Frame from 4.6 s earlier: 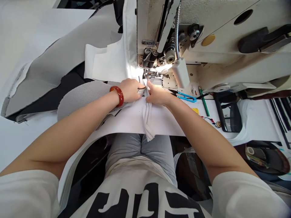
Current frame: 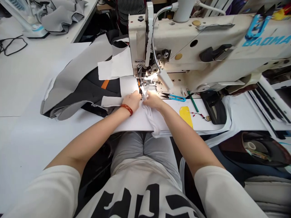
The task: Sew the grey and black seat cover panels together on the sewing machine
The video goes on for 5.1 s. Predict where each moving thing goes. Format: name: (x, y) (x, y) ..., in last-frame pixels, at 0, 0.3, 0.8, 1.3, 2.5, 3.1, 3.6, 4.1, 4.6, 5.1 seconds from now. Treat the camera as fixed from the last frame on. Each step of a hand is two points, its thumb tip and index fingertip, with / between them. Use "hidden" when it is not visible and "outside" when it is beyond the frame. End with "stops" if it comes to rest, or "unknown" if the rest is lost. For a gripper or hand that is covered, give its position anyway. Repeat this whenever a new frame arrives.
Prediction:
grey and black sewn cover assembly: (91, 84) (92, 84) (95, 83) (94, 77) (91, 81) (94, 75) (96, 75) (101, 71) (103, 70) (104, 69)
long white zipper tape: (209, 133) (209, 133) (209, 128) (210, 129) (210, 130) (209, 129) (208, 130) (196, 134) (207, 118) (208, 115)
blue thread snips: (174, 97) (174, 97) (174, 97) (174, 97) (174, 97) (174, 97) (174, 97) (173, 97) (146, 95) (148, 96)
left hand: (137, 100)/(138, 101) (139, 100)/(141, 100) (139, 99)/(140, 101) (141, 91)/(140, 94) (140, 104)/(141, 104) (137, 96)/(138, 97) (140, 102)/(140, 102) (142, 98)/(148, 97) (137, 92)/(139, 93) (142, 93)/(144, 96)
right hand: (145, 103)/(145, 94) (143, 103)/(140, 97) (144, 101)/(141, 93) (142, 102)/(141, 91) (144, 103)/(141, 94) (143, 101)/(144, 92) (144, 104)/(141, 96) (176, 99)/(171, 99) (145, 96)/(143, 88) (148, 96)/(145, 90)

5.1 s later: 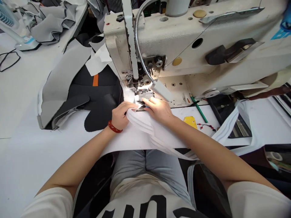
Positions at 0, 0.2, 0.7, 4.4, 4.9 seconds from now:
grey and black sewn cover assembly: (85, 85) (83, 85) (78, 88) (16, 121) (4, 121)
long white zipper tape: (221, 134) (222, 133) (220, 145) stops
blue thread snips: (145, 107) (148, 105) (173, 103) stops
left hand: (135, 108)/(139, 110) (136, 118)/(144, 117) (125, 110)/(133, 108) (37, 137)/(33, 131) (20, 127)/(24, 130)
right hand: (145, 106)/(141, 99) (149, 105)/(145, 98) (142, 98)/(141, 98) unknown

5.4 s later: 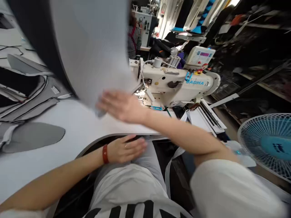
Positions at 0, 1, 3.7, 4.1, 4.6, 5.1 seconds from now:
grey and black sewn cover assembly: (25, 100) (25, 100) hidden (81, 88) (86, 86) (87, 85)
green pen: (169, 113) (143, 116) (169, 114) stops
black panel with grey backing: (84, 51) (100, 99) (64, 161) (87, 153) (96, 145) (99, 142)
left hand: (132, 149)/(140, 148) (126, 130)/(133, 130) unknown
right hand: (105, 125)/(100, 122) (140, 115)/(141, 119) (106, 145)/(101, 140) (119, 135)/(110, 123) (121, 122)/(113, 120) (125, 118)/(119, 117)

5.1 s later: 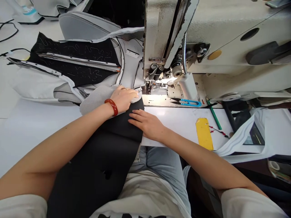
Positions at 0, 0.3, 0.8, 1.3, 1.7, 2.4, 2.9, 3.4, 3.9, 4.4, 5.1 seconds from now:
grey and black sewn cover assembly: (84, 68) (85, 66) (87, 67) (89, 68) (92, 68) (91, 67) (89, 69) (91, 66) (85, 66) (93, 65) (94, 64)
black panel with grey backing: (102, 162) (102, 161) (108, 161) (113, 159) (114, 158) (112, 159) (112, 163) (112, 162) (107, 169) (95, 167) (104, 164)
left hand: (128, 100)/(138, 98) (128, 101)/(138, 96) (140, 96)/(143, 89) (143, 96)/(148, 97) (144, 93)/(147, 96) (144, 94)/(147, 96) (141, 95)/(146, 97) (143, 94)/(147, 96) (143, 97)/(145, 97) stops
right hand: (139, 121)/(130, 119) (141, 106)/(137, 105) (147, 101)/(143, 102) (151, 112)/(145, 108) (152, 112)/(145, 108) (152, 112)/(145, 109) (168, 98)/(161, 88) (155, 121)/(146, 116) (158, 157)/(137, 145) (129, 142)/(115, 138) (131, 149)/(122, 144)

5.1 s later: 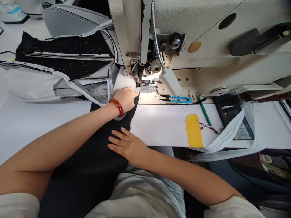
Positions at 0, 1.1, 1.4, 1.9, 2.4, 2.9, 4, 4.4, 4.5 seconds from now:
grey and black sewn cover assembly: (73, 64) (74, 59) (73, 57) (72, 56) (66, 50) (59, 50) (30, 79) (38, 74) (37, 71)
black panel with grey backing: (89, 167) (98, 160) (102, 156) (102, 149) (100, 149) (93, 146) (98, 163) (94, 152) (94, 152)
left hand: (131, 98)/(136, 96) (134, 95)/(139, 96) (133, 90)/(136, 94) (137, 88)/(135, 92) (137, 88)/(137, 92) (95, 78)/(93, 74) (131, 92)/(133, 88) (133, 90)/(133, 87) (132, 90)/(132, 88)
right hand: (118, 150)/(109, 145) (132, 120)/(126, 117) (136, 112)/(128, 111) (137, 105)/(130, 103) (134, 109)/(123, 103) (139, 114)/(124, 104) (140, 91)/(135, 90) (137, 90)/(136, 89) (137, 89)/(136, 90)

